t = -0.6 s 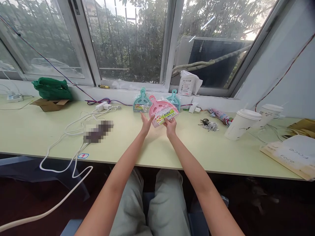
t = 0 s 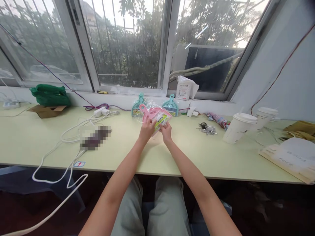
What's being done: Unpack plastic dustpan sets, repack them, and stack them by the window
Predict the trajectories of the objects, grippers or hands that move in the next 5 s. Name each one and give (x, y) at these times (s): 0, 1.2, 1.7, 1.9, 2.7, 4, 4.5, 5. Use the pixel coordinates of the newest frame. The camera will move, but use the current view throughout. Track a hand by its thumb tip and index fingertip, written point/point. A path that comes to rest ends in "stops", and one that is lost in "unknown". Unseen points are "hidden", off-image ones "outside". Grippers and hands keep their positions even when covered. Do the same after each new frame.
pink dustpan set in clear bag: (157, 117) (161, 116) (150, 121) (151, 123) (160, 121) (140, 108) stops
left hand: (153, 124)/(157, 122) (155, 121)/(155, 120) (145, 123)/(144, 120) (145, 123)/(146, 121) (156, 128)/(154, 124) (134, 113)/(131, 110) (133, 109)/(130, 110) (133, 108)/(131, 110)
right hand: (159, 123)/(161, 121) (164, 121)/(166, 118) (168, 126)/(167, 119) (163, 127)/(161, 122) (167, 125)/(171, 123) (147, 113)/(150, 105) (148, 110)/(151, 104) (148, 109)/(151, 104)

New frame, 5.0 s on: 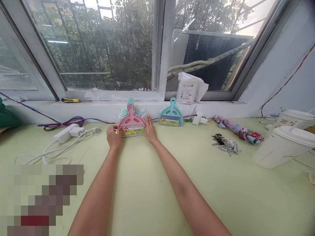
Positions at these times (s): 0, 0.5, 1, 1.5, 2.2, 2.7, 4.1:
teal plastic dustpan: (171, 113) (171, 113) (171, 113) (170, 113) (164, 139) (153, 145) (163, 157)
small teal brush with blue bristles: (171, 116) (171, 116) (171, 116) (170, 116) (164, 140) (154, 146) (167, 157)
colorful paper label: (169, 122) (169, 122) (169, 122) (168, 122) (167, 150) (159, 160) (183, 172)
clear plastic bag: (171, 115) (171, 115) (171, 115) (170, 114) (165, 142) (156, 152) (144, 160)
left hand: (121, 126)/(119, 128) (121, 127)/(117, 126) (123, 126)/(113, 122) (119, 126)/(112, 122) (147, 147)/(145, 143) (151, 158)/(147, 151) (136, 152)/(136, 147)
right hand: (144, 124)/(147, 116) (142, 124)/(146, 115) (176, 119)/(184, 116) (182, 122)/(181, 121) (185, 139)/(184, 140) (168, 166)/(170, 175) (180, 165)/(179, 157)

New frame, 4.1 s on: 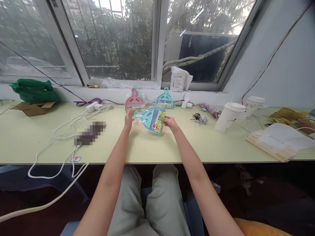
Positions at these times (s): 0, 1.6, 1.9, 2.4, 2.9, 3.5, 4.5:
teal plastic dustpan: (152, 119) (146, 120) (152, 124) (156, 124) (137, 115) (147, 129) (161, 127)
small teal brush with blue bristles: (154, 119) (147, 121) (153, 126) (155, 125) (165, 121) (170, 129) (161, 127)
colorful paper label: (159, 121) hidden (187, 124) stops
clear plastic bag: (139, 117) (110, 125) stops
left hand: (135, 111)/(136, 111) (139, 116)/(140, 118) (145, 118)/(147, 122) (149, 117)/(153, 118) (131, 115)/(132, 112) (136, 123)/(135, 126) (150, 127)/(154, 128)

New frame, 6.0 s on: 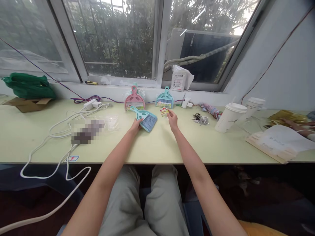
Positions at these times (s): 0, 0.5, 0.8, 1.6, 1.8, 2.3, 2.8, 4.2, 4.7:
teal plastic dustpan: (146, 119) (146, 115) (147, 115) (160, 114) (158, 116) (154, 118) (151, 118) (150, 109) (152, 107)
small teal brush with blue bristles: (147, 121) (146, 115) (149, 115) (161, 113) (159, 115) (155, 118) (151, 117) (151, 110) (153, 107)
colorful paper label: (166, 113) (150, 119) (151, 119) (162, 115) (161, 117) (158, 118) (155, 118) (155, 114) (156, 111)
clear plastic bag: (109, 123) (109, 123) (109, 123) (132, 123) (135, 123) (125, 123) (127, 117) (148, 108) (151, 105)
left hand: (144, 118)/(143, 116) (146, 119)/(144, 114) (148, 120)/(146, 114) (126, 120)/(126, 118) (134, 120)/(134, 117) (137, 125)/(137, 122) (134, 120)/(137, 113) (147, 115)/(147, 111) (151, 114)/(151, 111)
right hand: (165, 113)/(164, 109) (147, 123)/(149, 114) (152, 118)/(153, 116) (164, 117)/(167, 113) (164, 118)/(166, 114) (161, 119)/(161, 115) (157, 119)/(158, 116) (155, 114)/(157, 112) (157, 111)/(160, 108)

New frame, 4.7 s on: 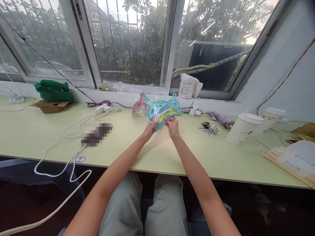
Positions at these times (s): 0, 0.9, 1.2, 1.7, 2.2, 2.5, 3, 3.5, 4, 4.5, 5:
teal plastic dustpan: (159, 113) (157, 111) (154, 111) (148, 117) (148, 126) (148, 125) (149, 125) (152, 125) (156, 123) (151, 115) (142, 107)
small teal brush with blue bristles: (160, 113) (158, 113) (155, 112) (148, 117) (148, 126) (148, 125) (149, 125) (152, 124) (156, 124) (151, 116) (142, 109)
colorful paper label: (163, 118) (160, 118) (156, 116) (149, 120) (148, 128) (149, 127) (150, 127) (153, 126) (156, 128) (150, 120) (141, 112)
clear plastic bag: (158, 111) (157, 114) (154, 113) (148, 119) (148, 128) (148, 127) (149, 126) (152, 126) (156, 124) (151, 115) (142, 108)
left hand: (158, 120)/(158, 117) (153, 120)/(151, 116) (148, 118)/(146, 116) (142, 119)/(141, 117) (141, 124)/(144, 122) (139, 122)/(142, 122) (141, 128)/(145, 126) (145, 129)/(147, 126) (149, 124)/(151, 122) (142, 121)/(141, 119) (133, 113)/(132, 110)
right hand: (164, 117)/(167, 115) (164, 117)/(164, 116) (163, 120)/(159, 119) (165, 126)/(162, 120) (160, 129)/(157, 130) (161, 129)/(157, 130) (159, 126)/(163, 129) (162, 125)/(165, 126) (164, 127)/(166, 125) (158, 120)/(161, 120) (150, 114)/(151, 111)

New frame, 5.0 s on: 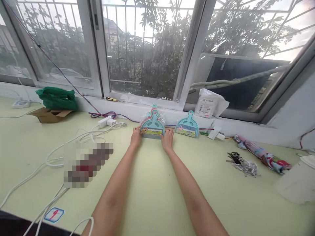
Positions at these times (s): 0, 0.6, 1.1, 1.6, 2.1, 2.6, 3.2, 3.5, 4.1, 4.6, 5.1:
teal plastic dustpan: (188, 125) (188, 125) (188, 125) (185, 129) (175, 149) (163, 149) (176, 152) (187, 151) (168, 150) (178, 160) (164, 154)
small teal brush with blue bristles: (188, 128) (188, 128) (188, 128) (184, 132) (175, 153) (165, 151) (177, 154) (188, 153) (166, 156) (175, 164) hidden
colorful paper label: (186, 132) (186, 132) (186, 132) (182, 138) (175, 163) (168, 162) (184, 167) (195, 165) (188, 168) (228, 179) (228, 179)
clear plastic bag: (188, 126) (188, 126) (188, 126) (185, 131) (176, 153) (165, 157) (174, 162) (131, 138) (104, 147) stops
left hand: (141, 132)/(141, 127) (142, 129)/(141, 129) (138, 126)/(135, 123) (134, 126)/(132, 124) (169, 145)/(169, 143) (153, 146)/(148, 140) (156, 146)/(157, 146) (120, 144)/(123, 141) (163, 151)/(162, 150) (169, 152)/(172, 154) (156, 148)/(158, 150)
right hand: (162, 134)/(163, 130) (160, 133)/(165, 123) (193, 130)/(200, 129) (193, 136)/(193, 136) (187, 157)/(186, 154) (171, 169)/(169, 174) (183, 163)/(186, 158) (194, 161)/(196, 156) (188, 161)/(188, 164) (184, 159)/(183, 158) unknown

